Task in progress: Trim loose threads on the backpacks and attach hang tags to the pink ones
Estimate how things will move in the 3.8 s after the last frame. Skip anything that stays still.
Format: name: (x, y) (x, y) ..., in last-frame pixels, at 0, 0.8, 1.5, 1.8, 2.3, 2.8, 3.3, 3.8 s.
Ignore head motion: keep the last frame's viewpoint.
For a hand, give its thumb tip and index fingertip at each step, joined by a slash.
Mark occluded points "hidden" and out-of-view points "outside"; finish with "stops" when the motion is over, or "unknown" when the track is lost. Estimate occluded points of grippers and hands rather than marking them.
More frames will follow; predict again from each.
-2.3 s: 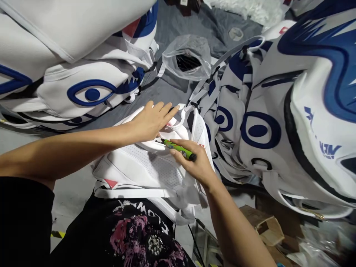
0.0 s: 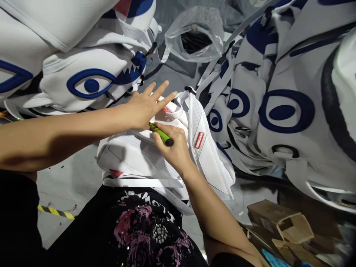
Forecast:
green thread-trimming pen: (161, 135) (160, 136) (153, 135) (150, 142) (149, 135) (148, 134) (148, 134) (146, 132)
white shark backpack: (164, 152) (172, 150) (173, 146) (174, 148) (177, 145) (174, 145) stops
left hand: (152, 127)/(176, 94) (139, 120)/(167, 87) (137, 117)/(163, 89) (134, 118)/(161, 90) (132, 120)/(158, 87) (133, 119)/(159, 88) stops
right hand: (154, 134)/(150, 125) (154, 138)/(150, 129) (145, 134)/(142, 130) (142, 140)/(137, 132) (142, 136)/(139, 127) (142, 132)/(139, 124) (142, 132)/(137, 124) (141, 133)/(135, 125)

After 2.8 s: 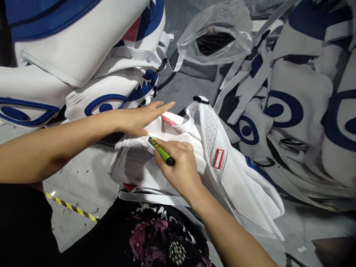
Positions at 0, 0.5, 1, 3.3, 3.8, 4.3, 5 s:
green thread-trimming pen: (161, 151) (161, 151) (159, 149) hidden hidden (260, 101) (198, 151)
white shark backpack: (192, 163) (191, 164) (189, 164) (131, 150) (138, 149) (163, 178) (162, 184)
black and pink hang tag: hidden hidden hidden hidden hidden (208, 110) (175, 141)
left hand: (145, 134)/(172, 101) (145, 133)/(173, 102) (146, 133)/(173, 104) (154, 123)/(176, 104) (154, 128)/(179, 106) (161, 125)/(170, 104) (140, 150)/(144, 141)

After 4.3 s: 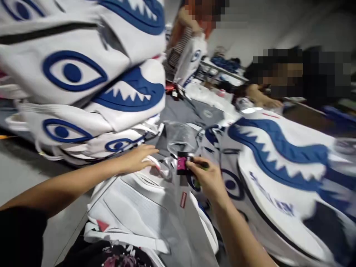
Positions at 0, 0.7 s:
green thread-trimming pen: (200, 165) (174, 187)
black and pink hang tag: (182, 163) (161, 178)
left hand: (154, 164)/(160, 153) (135, 179)/(140, 172)
right hand: (188, 160)/(191, 162) (173, 184)/(165, 180)

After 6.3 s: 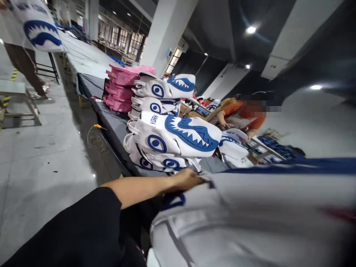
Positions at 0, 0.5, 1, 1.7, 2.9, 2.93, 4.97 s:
green thread-trimming pen: hidden (195, 237) outside outside (233, 265) (233, 264) hidden
white shark backpack: (250, 215) (185, 222) (179, 234) (183, 208) (193, 202) (193, 202) (194, 221)
left hand: (210, 182)/(204, 189) (173, 238)/(180, 225) (215, 247)/(215, 246) (227, 218)/(218, 204) (217, 237)/(204, 229) (217, 237)/(204, 228) (205, 230)/(213, 235)

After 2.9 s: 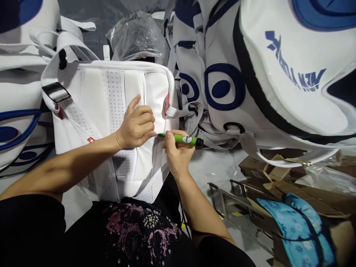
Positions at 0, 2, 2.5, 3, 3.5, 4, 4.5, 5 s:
green thread-trimming pen: (181, 139) hidden hidden hidden (152, 166) (121, 174) (127, 166) (125, 153)
white shark backpack: (114, 130) (140, 131) (127, 191) (128, 182) (117, 175) (120, 177) (126, 167) (122, 171)
left hand: (157, 135)/(149, 131) (151, 130)/(161, 121) (180, 212)/(172, 189) (118, 166)/(119, 164) (117, 170)/(121, 167) (102, 149)/(94, 113) (113, 144)/(115, 112) (116, 142)/(114, 110)

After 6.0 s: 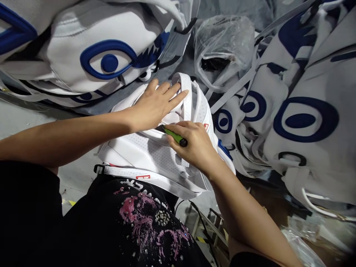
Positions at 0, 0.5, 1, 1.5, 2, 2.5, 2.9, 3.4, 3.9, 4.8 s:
green thread-trimming pen: (174, 136) (174, 134) (161, 132) (164, 132) (156, 130) (159, 131) (159, 130) (157, 130) (199, 119) hidden
white shark backpack: (161, 145) (163, 141) (168, 143) (173, 146) (170, 144) (169, 141) (168, 140) (169, 140) (158, 150) (174, 108)
left hand: (170, 121)/(190, 91) (169, 121)/(192, 91) (152, 125)/(178, 87) (141, 115)/(173, 81) (141, 113)/(171, 82) (143, 114)/(171, 82) (142, 114)/(171, 82) (140, 112)/(172, 82) (136, 108)/(165, 88) (137, 106)/(163, 90)
right hand: (169, 135)/(164, 130) (167, 134)/(162, 128) (156, 132)/(150, 124) (157, 132)/(153, 123) (151, 129)/(147, 122) (151, 127)/(147, 122) (152, 128)/(148, 122) (152, 127)/(148, 121) (192, 107)/(181, 105) (234, 37)/(230, 26)

